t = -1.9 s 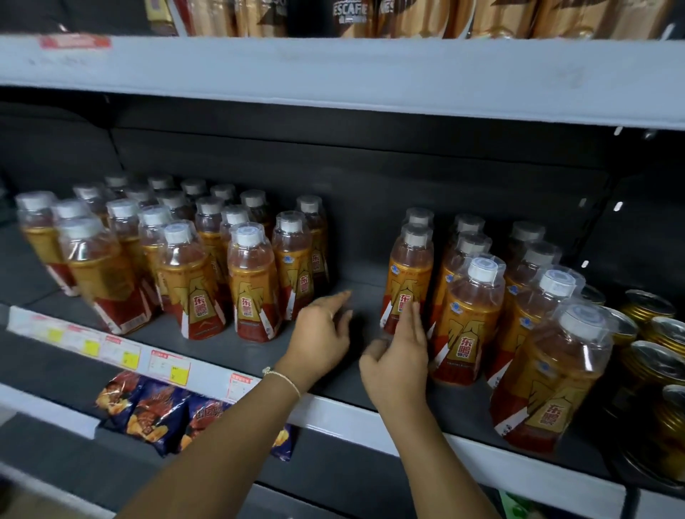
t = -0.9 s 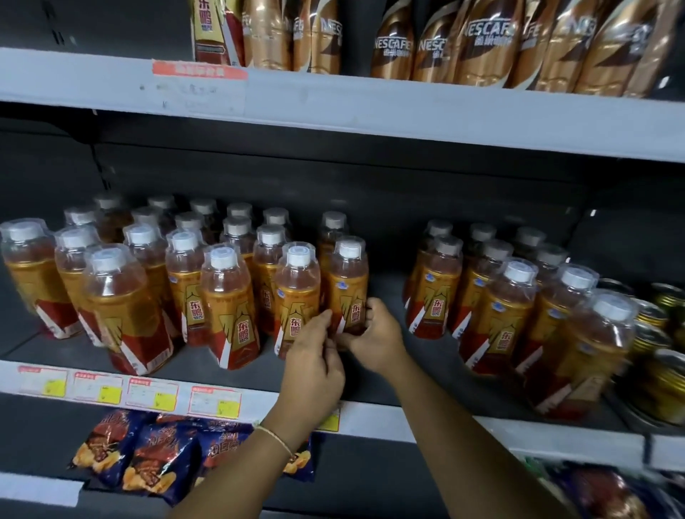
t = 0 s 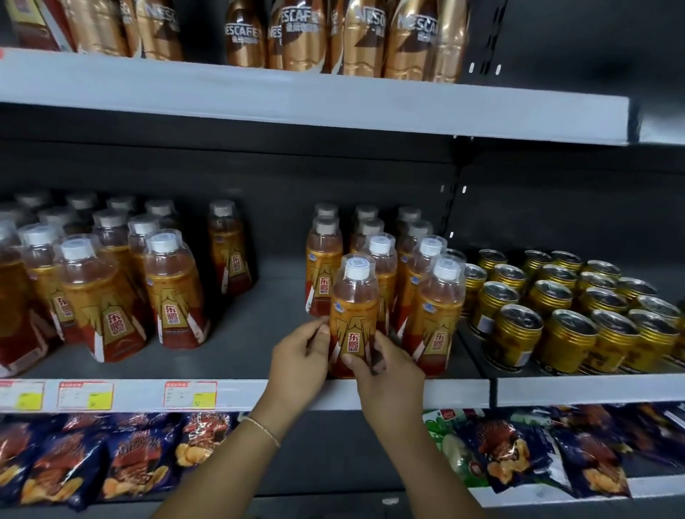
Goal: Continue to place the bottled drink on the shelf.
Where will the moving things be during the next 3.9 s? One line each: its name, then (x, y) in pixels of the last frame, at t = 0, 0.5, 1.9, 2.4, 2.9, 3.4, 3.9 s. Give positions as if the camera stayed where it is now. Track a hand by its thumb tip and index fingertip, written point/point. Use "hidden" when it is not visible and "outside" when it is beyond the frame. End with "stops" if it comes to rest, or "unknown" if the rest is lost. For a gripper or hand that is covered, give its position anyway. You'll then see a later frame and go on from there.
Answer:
amber drink bottle with clear cap: (353, 317) (384, 318) stops
amber drink bottle with clear cap: (175, 290) (175, 290) (175, 290) (175, 290) (191, 291) (229, 293) (306, 291)
left hand: (323, 327)/(336, 318) (352, 334)/(367, 339) (273, 313)/(279, 301) (146, 315)/(144, 285) (156, 314)/(165, 302) (211, 304)/(214, 293) (289, 307)/(290, 288)
right hand: (349, 353)/(371, 328) (374, 360)/(392, 340) (322, 347)/(324, 324) (196, 325)/(214, 293) (191, 336)/(211, 297) (250, 320)/(256, 301) (320, 331)/(327, 303)

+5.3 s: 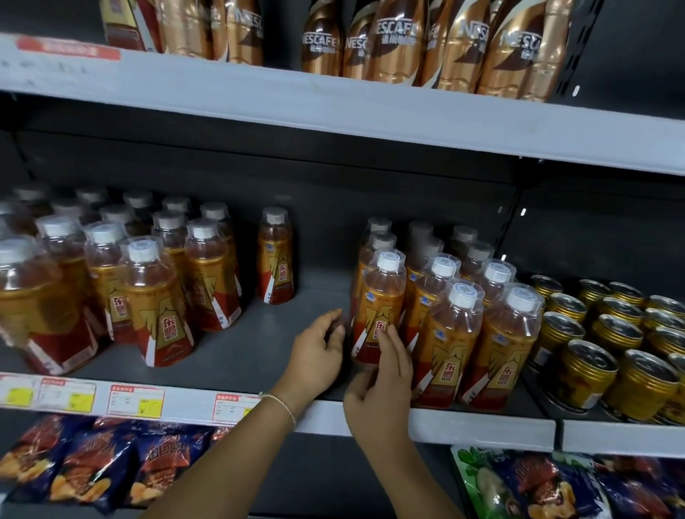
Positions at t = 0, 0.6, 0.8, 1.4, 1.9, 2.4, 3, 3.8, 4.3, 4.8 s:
amber drink bottle with clear cap: (276, 256) (276, 256) (276, 256) (278, 259) (285, 295) (325, 322) (368, 336) (384, 337) stops
left hand: (338, 327)/(339, 308) (260, 313)/(255, 274) (254, 312)/(244, 276) (248, 309)/(242, 281) (251, 317)/(265, 306) (297, 356)/(310, 335) (341, 381)/(346, 348) (365, 379)/(361, 338) (363, 378)/(359, 337) (270, 329)/(281, 308)
right hand: (366, 378)/(381, 330) (286, 309)/(304, 283) (275, 294)/(301, 272) (259, 289)/(287, 280) (262, 327)/(293, 312) (308, 362)/(336, 338) (367, 378)/(376, 356) (396, 392)/(404, 364) (393, 392)/(402, 363) (341, 381)/(341, 359)

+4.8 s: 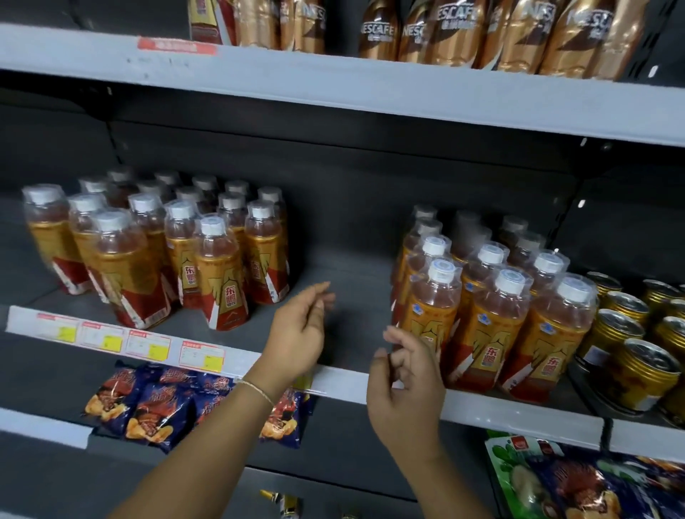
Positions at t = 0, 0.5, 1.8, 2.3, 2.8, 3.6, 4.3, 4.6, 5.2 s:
amber drink bottle with clear cap: (221, 273) (221, 273) (346, 263) (364, 247) (368, 243) (374, 221) stops
amber drink bottle with clear cap: (267, 253) (267, 253) (267, 253) (267, 253) (267, 253) (267, 253) (264, 249) (270, 256) (334, 267)
left hand: (318, 302)/(328, 284) (185, 283)/(189, 268) (319, 274)/(330, 278) (338, 265)/(354, 264) (345, 268)/(355, 263) (343, 263)/(352, 258) (232, 272)/(236, 251) (247, 275)/(248, 255) (310, 278)/(327, 285)
right hand: (382, 352)/(383, 331) (246, 319)/(261, 288) (330, 298)/(353, 282) (353, 288)/(373, 271) (341, 289)/(369, 265) (350, 297)/(373, 267) (251, 292)/(264, 268) (259, 297)/(274, 271) (328, 307)/(336, 284)

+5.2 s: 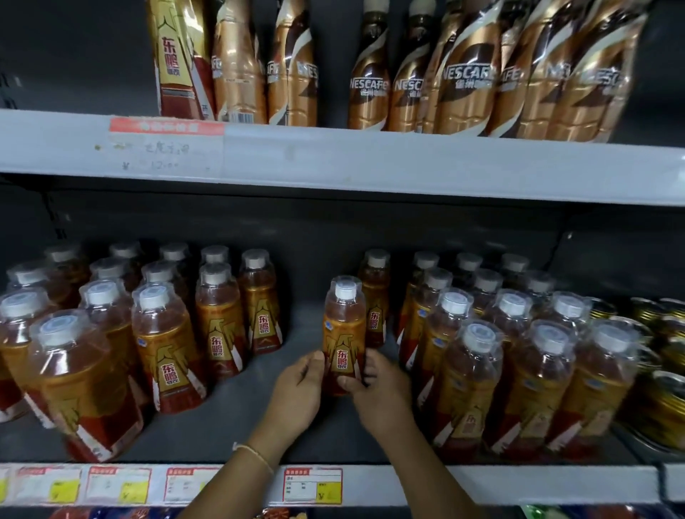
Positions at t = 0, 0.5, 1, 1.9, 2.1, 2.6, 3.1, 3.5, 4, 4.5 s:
amber drink bottle with clear cap: (344, 334) (371, 326) (378, 320) stops
amber drink bottle with clear cap: (260, 301) (260, 301) (260, 301) (260, 301) (260, 301) (260, 296) (264, 297) (296, 333) (360, 352) (384, 348)
left hand: (320, 353)/(341, 358) (343, 331)/(374, 341) (351, 323)/(378, 332) (320, 321)/(343, 334) (269, 316)/(289, 314) (228, 352)/(238, 332) (230, 355)/(240, 333) (244, 356)/(269, 352) (312, 361)/(348, 375) (337, 361)/(376, 372)
right hand: (341, 380)/(346, 351) (375, 376)/(390, 340) (368, 387)/(394, 333) (359, 377)/(373, 342) (318, 362)/(325, 337) (252, 344)/(269, 323) (252, 340)/(271, 317) (284, 376)/(303, 343) (342, 393)/(375, 352) (368, 388)/(414, 350)

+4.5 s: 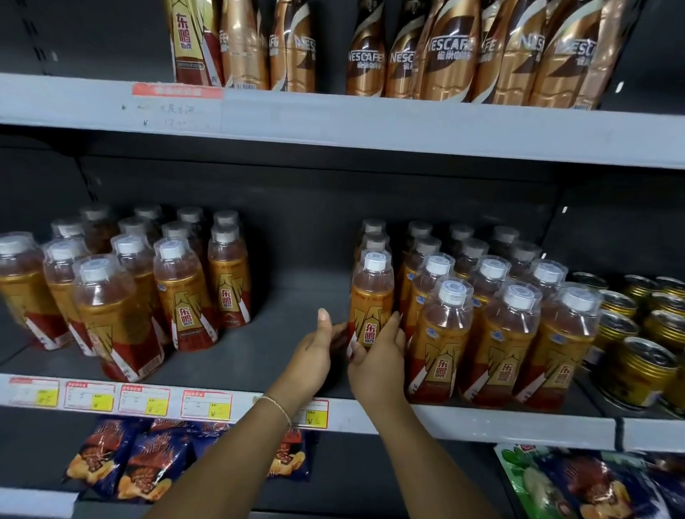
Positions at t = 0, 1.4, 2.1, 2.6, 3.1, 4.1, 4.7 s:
amber drink bottle with clear cap: (370, 303) (371, 286) stops
amber drink bottle with clear cap: (230, 277) (230, 277) (230, 277) (236, 270) (255, 293) (349, 335) (377, 336)
left hand: (325, 308)/(362, 323) (326, 312)/(357, 322) (203, 310)/(208, 283) (196, 321)/(204, 294) (217, 327)/(213, 296) (313, 367)/(345, 350) (344, 372)/(361, 351)
right hand: (357, 340)/(401, 309) (361, 355)/(397, 315) (245, 306)/(267, 276) (230, 304)/(239, 278) (253, 321)/(262, 290) (344, 368)/(368, 335) (373, 373)/(387, 357)

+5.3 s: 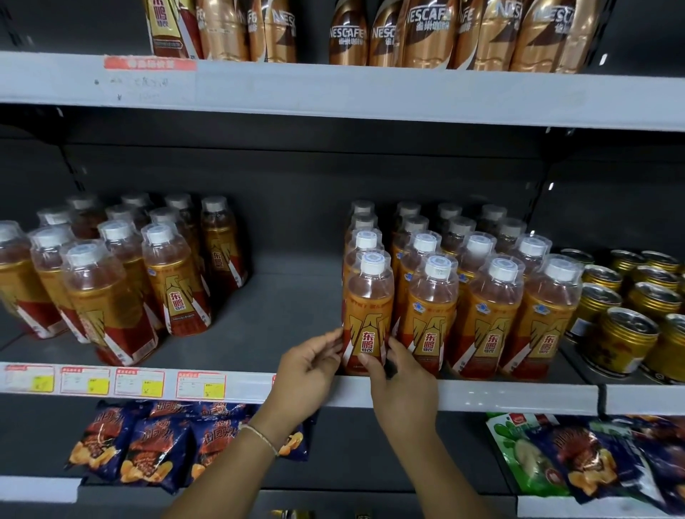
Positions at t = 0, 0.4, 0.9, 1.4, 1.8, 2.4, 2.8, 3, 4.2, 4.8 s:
amber drink bottle with clear cap: (174, 279) (174, 279) (174, 279) (174, 279) (174, 279) (225, 272) (290, 255) (299, 248) (312, 243) (312, 234)
left hand: (334, 357)/(347, 330) (336, 355)/(346, 329) (320, 354)/(336, 338) (175, 293)/(183, 273) (148, 283)/(138, 252) (180, 273)/(180, 253) (262, 250)/(278, 246) (268, 248)/(284, 244) (281, 249)/(302, 255) (265, 250)/(272, 244)
right hand: (366, 350)/(384, 331) (364, 352)/(383, 330) (375, 352)/(376, 343) (254, 317)/(261, 297) (188, 303)/(206, 279) (192, 300)/(220, 278) (275, 285)/(310, 255) (283, 275)/(324, 248) (294, 288)/(325, 264) (291, 275)/(308, 249)

